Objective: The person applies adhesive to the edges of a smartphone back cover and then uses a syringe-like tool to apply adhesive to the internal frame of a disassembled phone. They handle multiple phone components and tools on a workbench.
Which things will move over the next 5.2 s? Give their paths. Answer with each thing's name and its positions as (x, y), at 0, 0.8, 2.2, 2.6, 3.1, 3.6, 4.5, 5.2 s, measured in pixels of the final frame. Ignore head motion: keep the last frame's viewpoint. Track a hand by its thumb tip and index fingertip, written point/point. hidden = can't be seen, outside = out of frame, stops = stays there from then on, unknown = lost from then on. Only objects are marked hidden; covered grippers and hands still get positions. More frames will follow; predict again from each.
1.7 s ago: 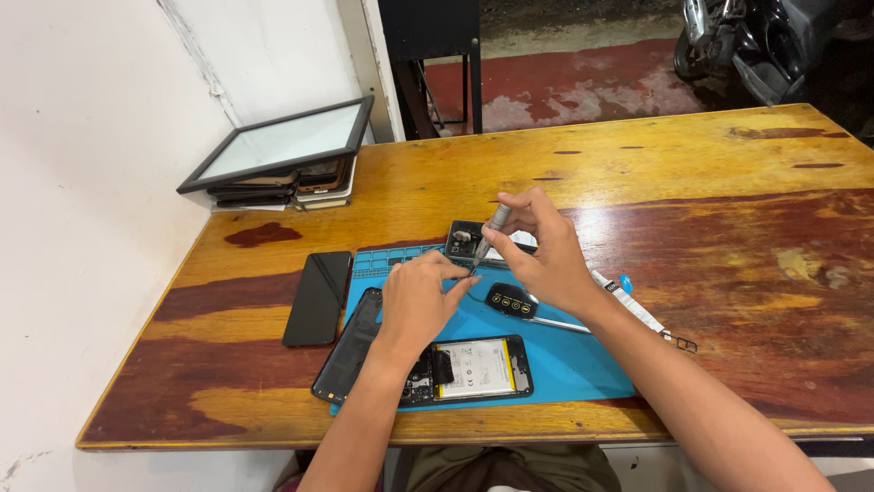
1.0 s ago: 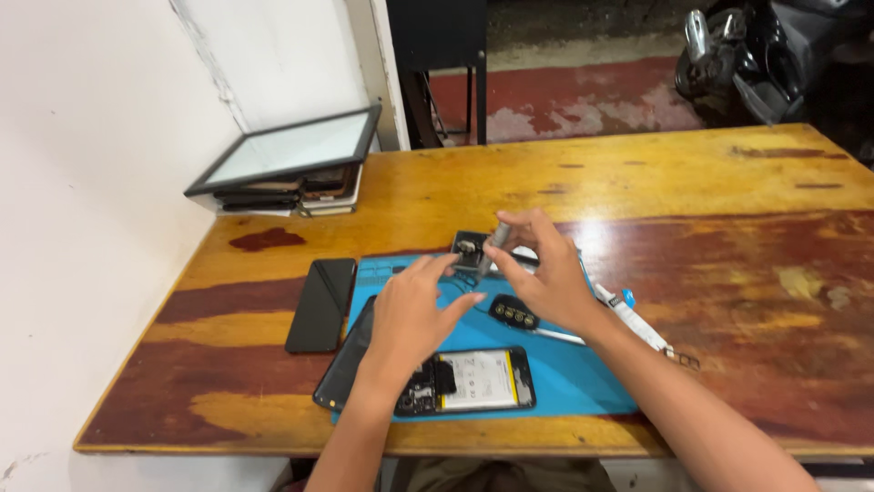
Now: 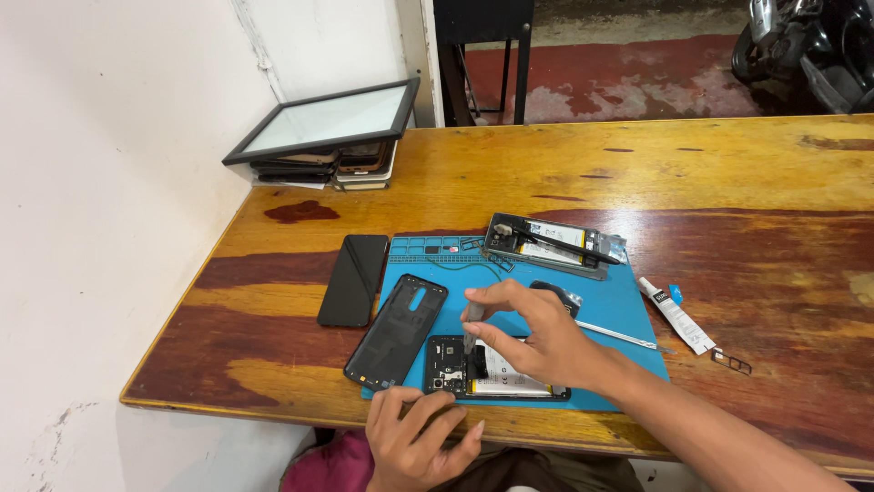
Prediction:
gray precision screwdriver: (471, 324) (467, 329) (536, 233) (529, 234) (488, 289) (484, 301) (455, 319) (450, 324)
left hand: (478, 422)/(458, 412) (467, 414)/(447, 413) (478, 404)/(463, 412) (479, 391)/(466, 392) (477, 352)/(459, 333) (465, 355)/(457, 345) (468, 418)/(452, 407) (471, 416)/(457, 409)
right hand: (475, 333)/(468, 295) (482, 344)/(468, 314) (537, 235)/(542, 202) (531, 240)/(537, 210) (501, 298)/(496, 258) (497, 308)/(492, 269) (467, 328)/(459, 295) (460, 335)/(449, 301)

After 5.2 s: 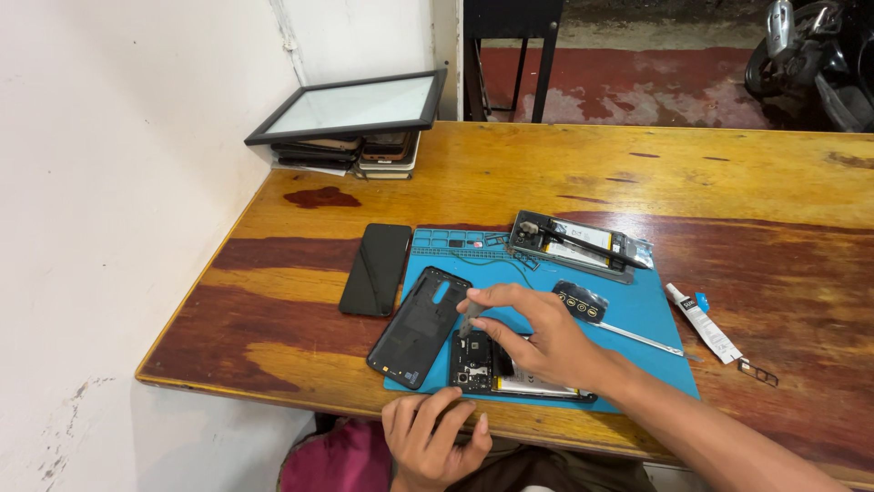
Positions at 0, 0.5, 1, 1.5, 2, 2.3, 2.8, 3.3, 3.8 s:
gray precision screwdriver: (468, 318) (464, 315) (462, 321) (462, 323) (554, 233) (554, 231) (551, 232) (544, 249) (526, 269)
left hand: (482, 412)/(468, 404) (478, 412)/(466, 405) (476, 409)/(464, 403) (469, 409)/(458, 401) (474, 407)/(465, 400) (479, 403)/(469, 397) (474, 404)/(466, 399) (494, 374)/(478, 357) (508, 322)/(494, 307)
right hand: (478, 330)/(469, 296) (483, 333)/(463, 297) (467, 339)/(456, 301) (460, 344)/(459, 306) (556, 239)/(568, 205) (555, 235)/(566, 207) (553, 238)/(563, 207) (547, 250)/(559, 213) (527, 278)/(536, 236)

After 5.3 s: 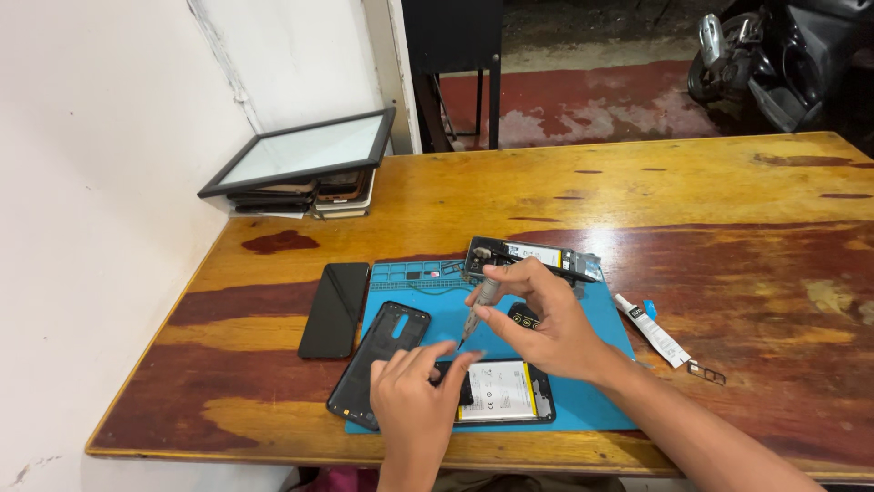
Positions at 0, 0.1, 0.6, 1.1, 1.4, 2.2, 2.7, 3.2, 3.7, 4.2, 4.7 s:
gray precision screwdriver: (478, 307) (479, 306) (439, 359) (436, 366) stops
left hand: (475, 351)/(451, 346) (471, 367)/(437, 349) (444, 446)/(429, 437) (445, 441)/(431, 443) (442, 439)/(430, 441) (443, 437)/(431, 444) (442, 438)/(433, 445) (439, 432)/(428, 438) stops
right hand: (488, 311)/(483, 270) (487, 315)/(484, 272) (451, 374)/(440, 334) (450, 376)/(437, 341) (447, 377)/(434, 340) (449, 379)/(433, 347) (446, 380)/(431, 350) (449, 378)/(438, 341) (446, 379)/(436, 346) stops

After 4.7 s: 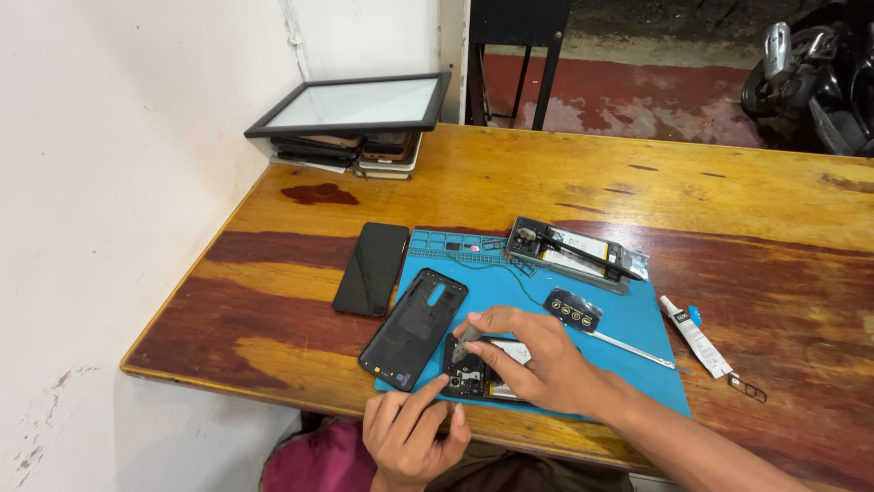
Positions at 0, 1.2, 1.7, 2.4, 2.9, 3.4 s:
gray precision screwdriver: (466, 342) (460, 344) (453, 345) (458, 331) (540, 242) (535, 254)
left hand: (457, 403)/(443, 406) (457, 399)/(445, 405) (454, 399)/(442, 404) (446, 399)/(437, 400) (450, 400)/(443, 400) (490, 368)/(471, 348)
right hand: (474, 352)/(468, 320) (467, 361)/(455, 317) (466, 368)/(444, 323) (463, 347)/(458, 305) (543, 249)/(550, 215) (544, 261)/(556, 223)

